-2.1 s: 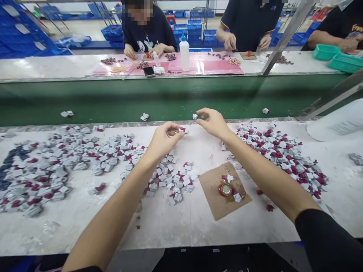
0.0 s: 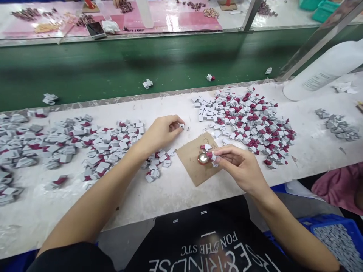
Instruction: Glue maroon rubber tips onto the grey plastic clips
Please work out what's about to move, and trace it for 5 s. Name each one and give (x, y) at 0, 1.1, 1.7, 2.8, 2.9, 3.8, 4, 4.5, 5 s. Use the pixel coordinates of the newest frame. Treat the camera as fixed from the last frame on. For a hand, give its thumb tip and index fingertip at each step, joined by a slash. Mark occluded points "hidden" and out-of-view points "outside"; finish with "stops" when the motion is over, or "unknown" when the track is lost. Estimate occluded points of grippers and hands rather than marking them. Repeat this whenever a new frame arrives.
grey plastic piece with maroon tip: (211, 156) (218, 144) hidden (139, 91) (144, 85) (61, 65) stops
grey plastic piece with maroon tip: (210, 78) (210, 78) (210, 78) (151, 78) (157, 77) (244, 150) (240, 141) (225, 145) (211, 157)
grey plastic piece with maroon tip: (269, 71) (269, 71) (269, 71) (269, 71) (269, 71) (257, 76) (255, 77) hidden hidden
small grey plastic clip: (182, 126) (197, 126) (213, 124) hidden hidden hidden hidden hidden hidden
left hand: (181, 130)/(184, 127) (202, 133)/(200, 127) (223, 132)/(215, 125) (152, 102)/(150, 101) (158, 98)/(156, 97) (222, 78)/(226, 81) (239, 97)/(240, 99) (187, 124)/(191, 117) (193, 120)/(196, 118)
right hand: (213, 158)/(213, 156) (216, 150)/(213, 149) (227, 126)/(229, 125) (152, 86)/(147, 80) (158, 81)/(153, 77) (252, 142)/(244, 140) (249, 138)/(243, 138) (228, 144)/(225, 142) (216, 158)/(210, 158)

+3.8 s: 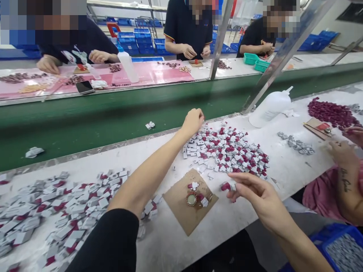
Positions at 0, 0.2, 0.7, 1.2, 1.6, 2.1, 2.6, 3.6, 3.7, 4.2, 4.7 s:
grey plastic piece with maroon tip: (229, 186) (225, 178) (211, 189) (199, 212) (195, 216) (195, 218) (209, 179) (207, 191) (205, 186) (171, 116) (164, 123)
grey plastic piece with maroon tip: hidden hidden hidden (235, 130) (235, 130) (235, 130) (235, 130) (235, 130) (235, 130) (215, 127) (198, 124)
small grey plastic clip: hidden hidden hidden hidden (171, 165) (171, 167) (195, 168) (196, 171) (195, 168) hidden hidden
left hand: (200, 118)/(204, 120) (216, 134)/(217, 135) (175, 164)/(178, 156) (180, 159)/(183, 156) (174, 171)/(175, 164) (174, 171)/(173, 168) (201, 174)/(192, 166) (207, 178)/(199, 171) (205, 175)/(198, 170) (179, 123)/(174, 122) (172, 130)/(173, 123)
right hand: (232, 181)/(227, 178) (229, 178)/(225, 175) (213, 185)/(211, 180) (205, 201)/(199, 202) (203, 203)/(197, 207) (204, 203)/(200, 206) (213, 167)/(212, 164) (204, 171)/(202, 167) (203, 169)/(201, 166) (201, 118)/(200, 118) (201, 124)/(203, 123)

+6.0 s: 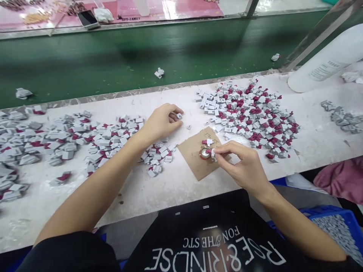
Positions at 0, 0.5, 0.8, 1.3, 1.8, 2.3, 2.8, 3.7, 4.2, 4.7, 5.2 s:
grey plastic piece with maroon tip: (211, 152) (212, 153) (229, 134) (240, 114) (225, 120) (207, 64) (195, 59) (93, 60) stops
grey plastic piece with maroon tip: (275, 57) (275, 57) (275, 57) (275, 57) (275, 57) (275, 57) (262, 82) (235, 135) (224, 147) (239, 146) hidden
small grey plastic clip: (179, 116) (181, 118) (194, 113) (217, 119) (213, 126) hidden hidden hidden hidden hidden hidden
small grey plastic clip: hidden hidden hidden hidden hidden hidden hidden (191, 105) (196, 105) (203, 105) (211, 104)
left hand: (181, 122)/(183, 116) (183, 122)/(184, 118) (199, 120)/(195, 115) (224, 126)/(219, 120) (221, 132)/(220, 129) (205, 76)/(204, 75) (194, 73)/(193, 65) (189, 110)/(194, 107) (190, 115)/(191, 115) (191, 119)/(192, 120) (215, 112)/(211, 106)
right hand: (217, 154)/(213, 156) (216, 155)/(212, 158) (227, 139)/(226, 134) (235, 121)/(233, 117) (223, 128)/(218, 127) (236, 83)/(234, 70) (215, 59)/(219, 56) (227, 146)/(223, 142) (216, 153)/(212, 154) (216, 152)/(212, 156) (234, 112)/(233, 108)

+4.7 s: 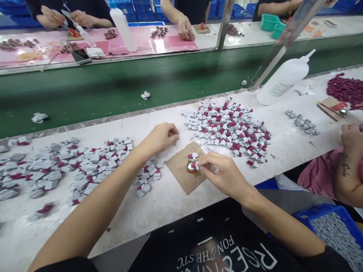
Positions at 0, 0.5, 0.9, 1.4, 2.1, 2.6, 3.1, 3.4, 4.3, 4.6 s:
grey plastic piece with maroon tip: (195, 165) (202, 123) (200, 109) (200, 86) (168, 79) (148, 85) stops
grey plastic piece with maroon tip: (244, 83) (244, 83) (244, 83) (244, 83) (211, 96) (194, 103) (196, 125) (198, 118) (190, 163) (190, 161)
small grey plastic clip: (185, 125) (191, 125) (195, 125) (196, 124) hidden hidden hidden hidden hidden hidden
left hand: (177, 137)/(178, 137) (194, 131)/(191, 126) (203, 128)/(199, 124) (201, 128)/(199, 125) (172, 95)/(171, 93) (180, 113)/(181, 114) (185, 117)/(185, 118) (206, 126)/(201, 130) (180, 139)/(182, 133) (185, 137)/(185, 133)
right hand: (200, 166)/(196, 170) (207, 131)/(208, 127) (207, 126)/(205, 122) (199, 127)/(198, 124) (211, 90)/(211, 90) (200, 118)/(205, 114) (202, 137)/(205, 130) (207, 131)/(207, 131) (200, 167)/(197, 171) (199, 167)/(196, 171)

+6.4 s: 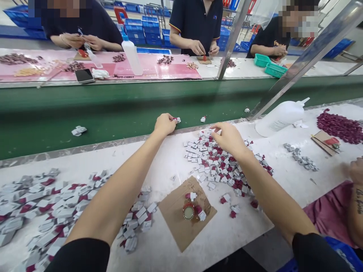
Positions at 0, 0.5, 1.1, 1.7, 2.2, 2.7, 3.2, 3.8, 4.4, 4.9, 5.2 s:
grey plastic piece with maroon tip: (176, 120) (129, 141) outside stops
grey plastic piece with maroon tip: (203, 119) (194, 117) (208, 174) (217, 193) (210, 212) (202, 231) (197, 233) (204, 216) (218, 181) (191, 151) (158, 119)
grey plastic piece with maroon tip: (247, 110) (247, 110) (247, 110) (247, 110) (247, 110) (247, 110) (247, 110) (247, 110) (247, 110) (247, 110) (171, 122)
small grey plastic clip: hidden hidden hidden hidden hidden (171, 175) (171, 176) (186, 169) (205, 164) (186, 147) hidden
left hand: (178, 123)/(175, 121) (183, 126)/(182, 117) (184, 147)/(189, 145) (175, 161)/(179, 158) (173, 172)/(173, 166) (170, 180)/(172, 174) (168, 182)/(172, 178) (189, 176)/(187, 169) (212, 172)/(207, 163) (189, 150)/(188, 146) (160, 121)/(157, 120)
right hand: (210, 133)/(207, 131) (194, 120)/(193, 119) (206, 177)/(212, 170) (216, 188)/(213, 183) (210, 201)/(209, 195) (204, 220)/(201, 208) (202, 219)/(196, 220) (207, 201)/(204, 199) (217, 169)/(216, 164) (195, 147)/(193, 142) (171, 124)/(170, 119)

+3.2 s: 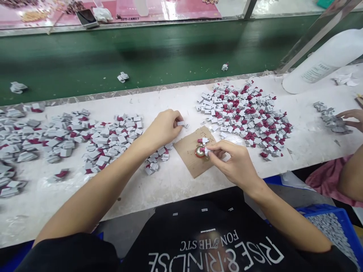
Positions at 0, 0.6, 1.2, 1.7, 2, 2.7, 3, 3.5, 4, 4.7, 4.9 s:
grey plastic piece with maroon tip: (205, 151) (213, 130) (234, 86) (203, 81) (166, 61) (120, 72) stops
grey plastic piece with maroon tip: (225, 67) (225, 67) (225, 67) (225, 67) (181, 63) (211, 64) (211, 132) (212, 151) (201, 156) (200, 154) (201, 154)
small grey plastic clip: (181, 123) (196, 112) (216, 101) (197, 90) hidden hidden hidden hidden hidden hidden hidden
left hand: (179, 128)/(182, 125) (199, 118)/(197, 112) (224, 106)/(219, 102) (200, 93)/(199, 89) (169, 69)/(166, 66) (211, 81)/(214, 80) (212, 130)/(215, 132) (208, 139)/(211, 141) (196, 110)/(199, 100) (194, 112)/(200, 106) (192, 113)/(198, 109)
right hand: (209, 152)/(204, 152) (215, 135)/(212, 134) (230, 101)/(228, 103) (207, 91)/(204, 88) (181, 73)/(180, 67) (216, 69)/(217, 79) (214, 130)/(213, 130) (211, 148)/(212, 145) (208, 152)/(203, 153) stops

